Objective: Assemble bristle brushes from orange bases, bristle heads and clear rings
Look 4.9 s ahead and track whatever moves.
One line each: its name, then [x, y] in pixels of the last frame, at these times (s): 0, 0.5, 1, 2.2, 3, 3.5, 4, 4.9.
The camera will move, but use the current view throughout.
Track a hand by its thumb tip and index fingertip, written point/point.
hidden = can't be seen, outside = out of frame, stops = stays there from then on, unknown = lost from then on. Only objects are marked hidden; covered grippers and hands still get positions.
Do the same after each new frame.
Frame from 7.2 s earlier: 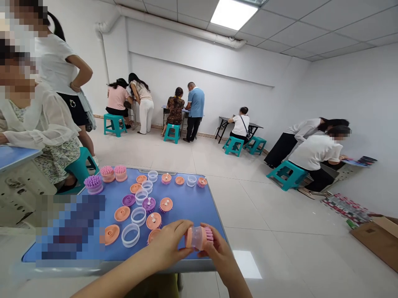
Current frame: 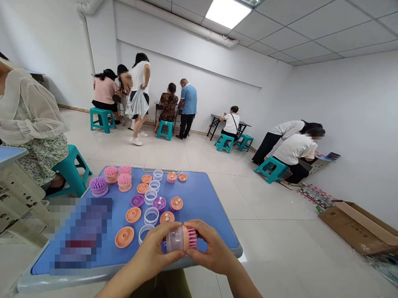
orange head with pink bristles: [190, 238] [191, 242] [192, 244] [199, 246] [225, 230] hidden hidden [205, 243]
clear plastic ring: [175, 239] [176, 243] [176, 245] [186, 248] [214, 235] hidden hidden [190, 241]
orange round base: [182, 177] [182, 177] [182, 177] [182, 177] [182, 177] [185, 177] [192, 180] [180, 242]
left hand: [180, 251]/[182, 225] [181, 256]/[185, 230] [180, 253]/[187, 232] [185, 257]/[195, 238] [213, 243]/[217, 226] [188, 175]/[186, 173] [191, 183]/[191, 178] [180, 259]/[185, 226]
right hand: [190, 250]/[182, 227] [189, 252]/[182, 232] [187, 258]/[183, 229] [196, 243]/[190, 242] [222, 230]/[212, 223] unknown

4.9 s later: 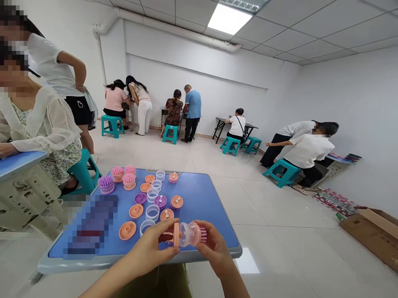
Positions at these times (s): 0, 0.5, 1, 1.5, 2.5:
orange head with pink bristles: [198, 234] [191, 236] [183, 232] [183, 234] [179, 238]
clear plastic ring: [185, 234] [181, 236] [171, 231] [170, 231] [168, 236]
orange round base: [176, 234] [171, 236] [161, 231] [162, 230] [161, 234]
left hand: [175, 249]/[182, 221] [171, 248]/[178, 221] [163, 242]/[169, 219] [163, 243]/[169, 217] [162, 244]/[172, 228]
right hand: [197, 243]/[196, 224] [190, 245]/[189, 226] [182, 243]/[178, 221] [183, 244]/[179, 221] [179, 247]/[173, 230]

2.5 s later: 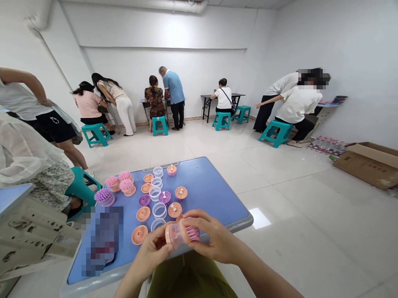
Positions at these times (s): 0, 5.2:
orange head with pink bristles: [190, 233] [136, 176]
left hand: [174, 244]/[181, 224] [137, 171]/[136, 163]
right hand: [192, 242]/[180, 228] [202, 205]/[197, 204]

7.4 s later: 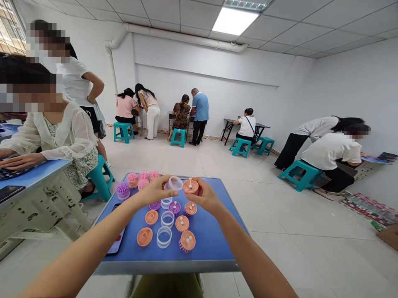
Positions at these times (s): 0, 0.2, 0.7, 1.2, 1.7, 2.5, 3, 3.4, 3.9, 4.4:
orange head with pink bristles: [191, 188] [190, 197] [183, 225] [181, 224] [182, 227] [179, 234] [175, 238] [177, 242] [175, 239] [174, 239]
clear plastic ring: [174, 184] [166, 195] [161, 231] [163, 229] [163, 231] [168, 237] [165, 241] [167, 250] stops
left hand: [180, 192]/[179, 185] [169, 200]/[174, 192] [157, 229]/[163, 221] [165, 234]/[163, 220] [166, 240]/[162, 223] [170, 248]/[168, 227] [172, 250]/[171, 232] [172, 262]/[175, 236] [170, 260]/[174, 238] [170, 259]/[171, 237]
right hand: [186, 195]/[187, 182] [185, 206]/[185, 189] [182, 240]/[184, 221] [182, 238]/[182, 215] [182, 241]/[181, 219] [180, 249]/[175, 227] [177, 253]/[171, 233] [174, 243]/[169, 242] [177, 233]/[171, 242] [179, 241]/[170, 241]

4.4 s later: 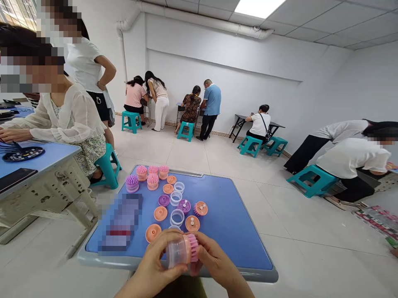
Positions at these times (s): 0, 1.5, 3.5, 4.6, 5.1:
orange head with pink bristles: [191, 248] [196, 252] hidden [207, 243] [212, 241]
clear plastic ring: [177, 252] [182, 256] hidden [207, 240] [197, 242]
orange round base: [171, 180] [171, 180] [183, 172] [188, 247] [182, 241]
left hand: [182, 264]/[184, 241] [187, 267]/[191, 248] [185, 174]/[184, 171] [193, 268]/[194, 229] [190, 259]/[188, 223]
right hand: [195, 249]/[183, 245] [195, 236]/[193, 255] unknown

